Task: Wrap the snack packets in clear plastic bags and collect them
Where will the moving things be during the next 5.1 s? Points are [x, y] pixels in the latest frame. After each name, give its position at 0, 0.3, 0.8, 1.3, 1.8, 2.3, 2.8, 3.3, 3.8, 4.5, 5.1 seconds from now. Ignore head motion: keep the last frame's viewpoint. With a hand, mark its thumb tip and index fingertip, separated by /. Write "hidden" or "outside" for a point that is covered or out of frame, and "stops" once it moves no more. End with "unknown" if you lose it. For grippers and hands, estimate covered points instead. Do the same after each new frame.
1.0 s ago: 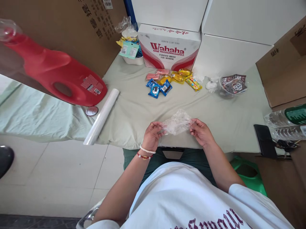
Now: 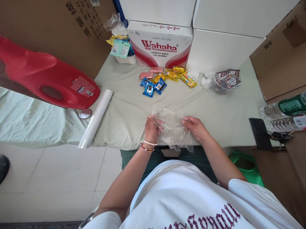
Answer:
clear plastic wrap: [172, 129] [175, 131] [174, 129] [168, 123] [167, 115] [172, 114] [172, 116] [173, 120] [168, 120] [168, 119] [166, 112]
yellow striped snack packets: [188, 80] [188, 80] [188, 80] [188, 80] [188, 80] [188, 80] [187, 79] [202, 104] [164, 114] [168, 114] [168, 114]
left hand: [151, 113]/[157, 117] [169, 126]/[166, 125] [161, 120]/[154, 128] [153, 109]/[148, 116] [153, 107]/[146, 111] [163, 111]/[163, 105] [162, 118]/[160, 107] [166, 121]/[162, 109] [160, 122]/[155, 109] [154, 133]/[155, 127] [141, 118]/[144, 115]
right hand: [183, 120]/[184, 123] [181, 113]/[183, 118] [186, 114]/[187, 116] [182, 103]/[184, 109] [181, 98]/[184, 103] [181, 98]/[184, 104] [188, 84]/[193, 81] [202, 110]/[206, 107] [173, 118]/[168, 109] [182, 133]/[178, 134] [184, 101]/[182, 96]

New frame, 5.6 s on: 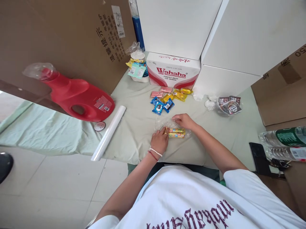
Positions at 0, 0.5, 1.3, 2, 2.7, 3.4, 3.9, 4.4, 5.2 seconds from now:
clear plastic wrap: [174, 130] [170, 132] [175, 131] [172, 129] [171, 128] [178, 139] [240, 101] [225, 99] [230, 103]
yellow striped snack packets: [175, 133] [170, 133] [175, 131] [171, 130] [171, 129] [177, 138] [240, 101] [225, 98] [230, 103]
left hand: [167, 135]/[169, 128] [147, 124]/[149, 124] [175, 140]/[178, 132] [175, 143]/[179, 130] [168, 140]/[165, 123] [179, 135]/[176, 134] [156, 139]/[153, 135] [155, 141]/[155, 137] [155, 141]/[156, 138]
right hand: [175, 122]/[171, 122] [175, 137]/[169, 137] [183, 134]/[179, 131] [179, 128]/[178, 130] [177, 133]/[173, 130] [176, 143]/[175, 136] [237, 104]/[234, 104] [221, 101]/[228, 100] [231, 104]/[235, 103]

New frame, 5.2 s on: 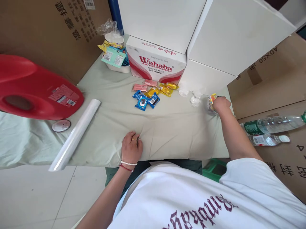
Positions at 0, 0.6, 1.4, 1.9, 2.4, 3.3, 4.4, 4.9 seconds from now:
clear plastic wrap: [196, 101] [185, 95] [187, 124] [170, 132] [168, 131] [171, 130] [162, 132] [161, 131]
left hand: [139, 139]/[140, 135] [139, 139]/[140, 135] [154, 134]/[151, 126] [157, 134]/[158, 125] [156, 128]/[150, 127] [159, 137]/[153, 132] [141, 127]/[140, 130] [143, 132]/[142, 134]
right hand: [213, 101]/[216, 100] [187, 101]/[188, 95] [193, 126]/[192, 125] [189, 130]/[189, 130] [181, 127]/[182, 125] [166, 133]/[163, 129] [167, 149]/[162, 149] [169, 133]/[171, 136]

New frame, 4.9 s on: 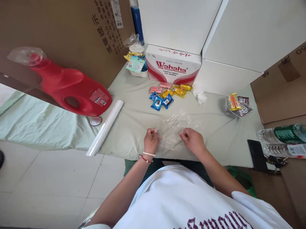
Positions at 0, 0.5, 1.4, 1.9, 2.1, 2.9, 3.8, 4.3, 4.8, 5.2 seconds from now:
clear plastic wrap: [173, 130] [172, 127] [178, 132] [172, 132] [175, 131] [177, 131] [173, 136] [174, 136] stops
pink snack packets: [161, 88] [161, 88] [161, 88] [159, 87] [160, 87] [165, 92] [171, 127] [172, 126] [173, 128] [174, 128]
left hand: [157, 130]/[156, 132] [156, 137]/[157, 131] [166, 132]/[165, 120] [166, 133]/[165, 120] [166, 133]/[164, 120] [167, 132]/[164, 120] [167, 132]/[163, 119] [168, 134]/[164, 120] stops
right hand: [181, 132]/[183, 136] [162, 134]/[160, 124] [196, 115]/[193, 115] [167, 90]/[167, 86] [167, 89]/[170, 86] [165, 99]/[167, 93] [174, 133]/[172, 120] [172, 127]/[172, 120] [177, 126]/[178, 124] [176, 126]/[177, 124]

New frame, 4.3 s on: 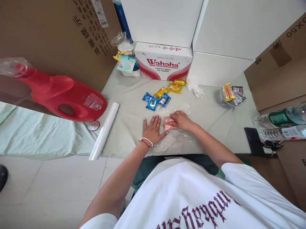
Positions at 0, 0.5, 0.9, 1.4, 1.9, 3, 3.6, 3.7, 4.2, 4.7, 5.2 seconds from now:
clear plastic wrap: [173, 132] [174, 133] [174, 133] [172, 133] [173, 132] [173, 129] [172, 131] [171, 130] [172, 126] [170, 121] [169, 119]
left hand: [167, 131]/[161, 117] [168, 132]/[161, 117] [168, 132]/[161, 118] [166, 131]/[161, 118] [166, 132]/[162, 118] [166, 132]/[162, 118] [163, 133]/[159, 117] [159, 134]/[157, 119] [151, 145]/[153, 145] [143, 113]/[143, 112] [168, 129]/[173, 123]
right hand: [170, 124]/[169, 117] [174, 122]/[175, 121] [174, 122]/[175, 120] [169, 129]/[167, 121] [172, 131]/[168, 123] [174, 128]/[171, 121] [171, 132]/[169, 119] [178, 134]/[175, 122] [188, 140]/[185, 142] [186, 115]/[183, 111] [171, 112]/[171, 106]

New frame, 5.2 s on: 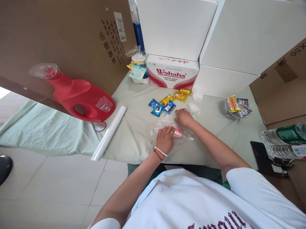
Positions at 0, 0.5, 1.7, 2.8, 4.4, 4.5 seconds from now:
clear plastic wrap: [173, 126] [174, 130] [175, 132] [169, 128] [243, 104] [247, 103]
pink snack packets: [177, 132] [171, 130] [171, 132] [169, 128] [242, 104] [247, 104]
left hand: [172, 136]/[177, 129] [170, 138]/[175, 134] [162, 131]/[159, 131] [175, 140]/[178, 131] [161, 149]/[159, 148] [160, 151]/[158, 149]
right hand: [176, 118]/[176, 113] [173, 134]/[167, 130] [175, 141]/[167, 134] [173, 126]/[172, 128] [249, 94]/[245, 99] [245, 94]/[244, 100]

